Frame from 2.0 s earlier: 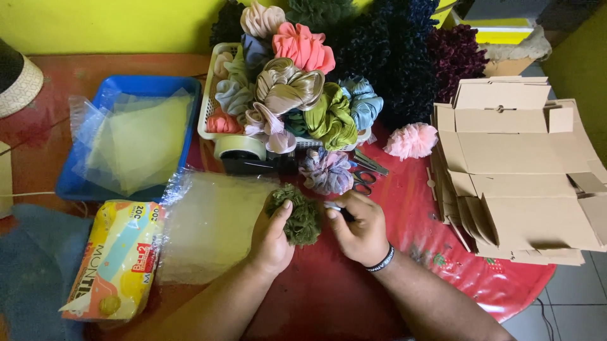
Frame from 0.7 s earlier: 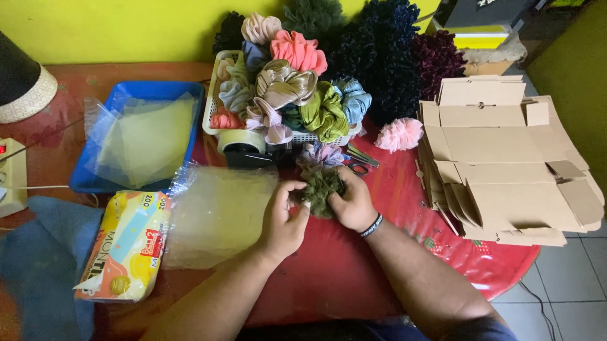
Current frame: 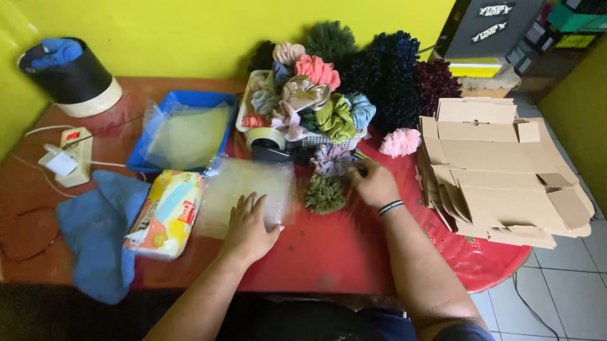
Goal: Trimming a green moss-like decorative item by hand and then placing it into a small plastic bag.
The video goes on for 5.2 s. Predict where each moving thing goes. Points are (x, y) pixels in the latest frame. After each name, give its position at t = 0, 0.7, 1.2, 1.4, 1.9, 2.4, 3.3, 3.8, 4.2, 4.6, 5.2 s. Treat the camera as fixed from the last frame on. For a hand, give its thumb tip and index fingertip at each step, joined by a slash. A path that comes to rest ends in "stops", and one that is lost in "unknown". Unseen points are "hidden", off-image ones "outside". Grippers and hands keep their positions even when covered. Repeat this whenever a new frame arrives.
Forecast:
olive green fluffy scrunchie: (324, 193) (331, 211) (380, 245) (348, 271) (329, 262) (309, 246) (340, 261) (343, 259) (342, 250) (339, 243) (329, 251)
black thread snips: (360, 170) (376, 185) stops
small clear plastic bag: (251, 194) (263, 202) (309, 217) (322, 218) (312, 232) (278, 230) (322, 234) (319, 238) (309, 241) (310, 242) (302, 255)
left hand: (278, 229)/(265, 198) (264, 221)/(270, 218) (313, 240)/(317, 238) (325, 243)/(325, 240) (297, 231)/(300, 226) (264, 233)/(268, 229) (316, 252)/(324, 251) (326, 260)/(333, 257) (326, 263)/(335, 262) (332, 270)/(338, 269) (327, 265)/(333, 266)
right hand: (351, 171)/(355, 165) (324, 226)/(329, 208) (380, 234)/(374, 237) (340, 284)/(332, 253) (329, 280)/(329, 245) (307, 261)/(309, 241) (347, 251)/(336, 250) (349, 249)/(340, 238) (343, 254)/(340, 259) (351, 253)/(353, 249) (329, 279)/(332, 263)

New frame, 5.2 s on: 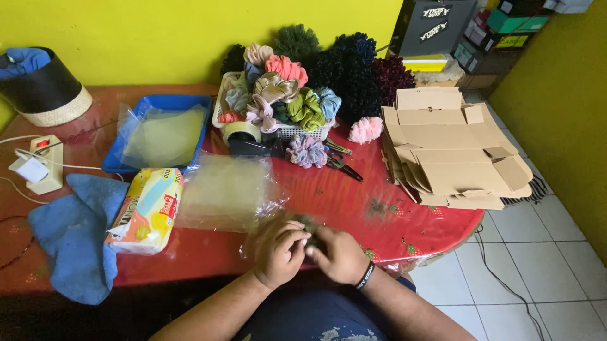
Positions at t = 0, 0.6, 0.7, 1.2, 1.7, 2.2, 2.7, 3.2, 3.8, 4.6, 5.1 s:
olive green fluffy scrunchie: (305, 228) (307, 229) (307, 226) (309, 240) (313, 269) (301, 293) (303, 276) (305, 277) (302, 279) (334, 245) (328, 243)
small clear plastic bag: (280, 230) (292, 226) (297, 224) (305, 239) (314, 262) (303, 292) (300, 255) (311, 265) (315, 266) (328, 234) (325, 231)
left hand: (302, 235)/(307, 235) (303, 248)/(290, 203) (309, 249)/(302, 210) (296, 242)/(305, 224) (307, 264)/(324, 247) (311, 307)/(319, 277) (283, 233)/(299, 235) (296, 255)/(306, 252) (302, 252)/(297, 259) (277, 225)/(290, 226) (310, 255)/(310, 250)
right hand: (306, 250)/(309, 238) (317, 229)/(313, 215) (313, 228)/(309, 219) (323, 237)/(311, 217) (316, 276)/(315, 273) (320, 320)/(318, 324) (329, 252)/(331, 209) (311, 266)/(305, 227) (325, 239)/(320, 241) (366, 208)/(374, 202) (364, 203)/(369, 199)

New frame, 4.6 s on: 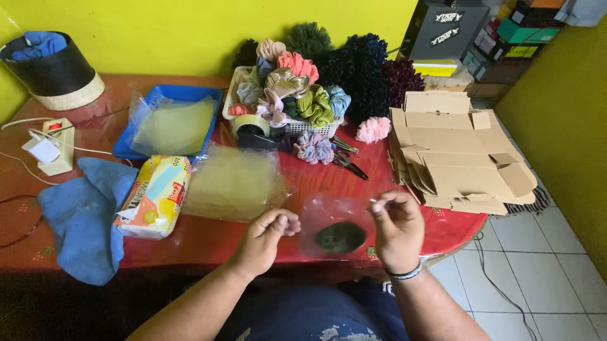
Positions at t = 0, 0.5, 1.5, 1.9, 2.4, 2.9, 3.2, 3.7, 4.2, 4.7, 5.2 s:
olive green fluffy scrunchie: (340, 238) (334, 236) (317, 246) (332, 236) (317, 263) (325, 302) (329, 281) (329, 301) (311, 297) (317, 186) (307, 184)
small clear plastic bag: (335, 227) (332, 224) (316, 234) (325, 225) (312, 244) (319, 281) (334, 272) (324, 281) (312, 297) (312, 186) (316, 190)
left hand: (284, 216)/(297, 218) (315, 247)/(316, 242) (302, 233)/(304, 230) (312, 249)/(310, 235) (302, 247)/(309, 249) (305, 278)/(310, 248) (307, 277)/(317, 258) (298, 287)/(294, 242) (301, 311)/(307, 286) (300, 199)/(281, 168) (302, 183)/(293, 161)
right hand: (373, 204)/(382, 197) (372, 198)/(377, 194) (341, 224)/(346, 204) (349, 216)/(357, 199) (328, 255)/(327, 247) (338, 265)/(343, 234) (351, 270)/(358, 233) (350, 268)/(349, 239) (350, 337)/(328, 281) (336, 187)/(334, 194) (322, 178)/(320, 175)

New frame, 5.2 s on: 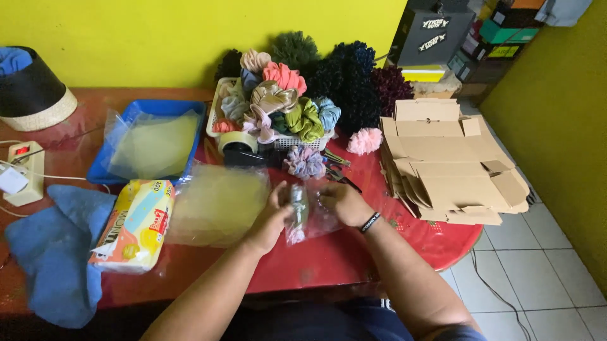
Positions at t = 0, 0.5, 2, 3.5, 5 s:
olive green fluffy scrunchie: (300, 207) (323, 224) hidden (302, 219) (301, 222)
small clear plastic bag: (310, 212) (325, 213) (301, 206) (302, 218) (305, 216)
left hand: (295, 207)/(284, 181) (308, 223)/(308, 208) (313, 232)/(315, 216) (286, 228)/(293, 208) (292, 235)/(286, 222)
right hand: (316, 199)/(313, 195) (326, 184)/(315, 169) (311, 224)/(304, 212) (310, 241)/(310, 216) (345, 219)/(341, 214)

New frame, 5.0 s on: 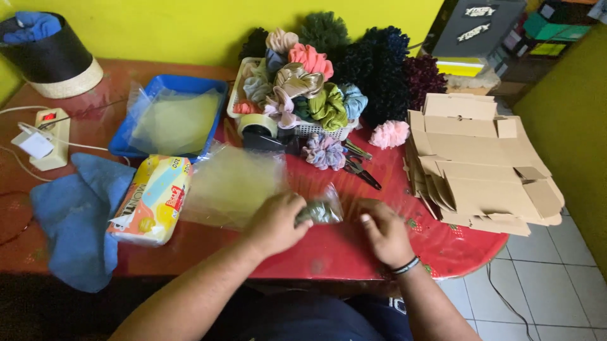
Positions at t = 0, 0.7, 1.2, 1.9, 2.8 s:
olive green fluffy scrunchie: (316, 213) (230, 169) (222, 171) stops
black thread snips: (363, 174) (363, 174) (360, 172) (316, 189) (326, 183)
small clear plastic bag: (320, 207) (229, 169) (222, 172) stops
left hand: (306, 225)/(301, 211) (244, 183)/(222, 156) (340, 210)/(338, 192) (333, 196)/(338, 195) (327, 189)/(335, 197)
right hand: (362, 215)/(358, 209) (355, 221)/(354, 214) (359, 183)/(361, 168) (341, 190)/(339, 176) (348, 187)/(346, 178)

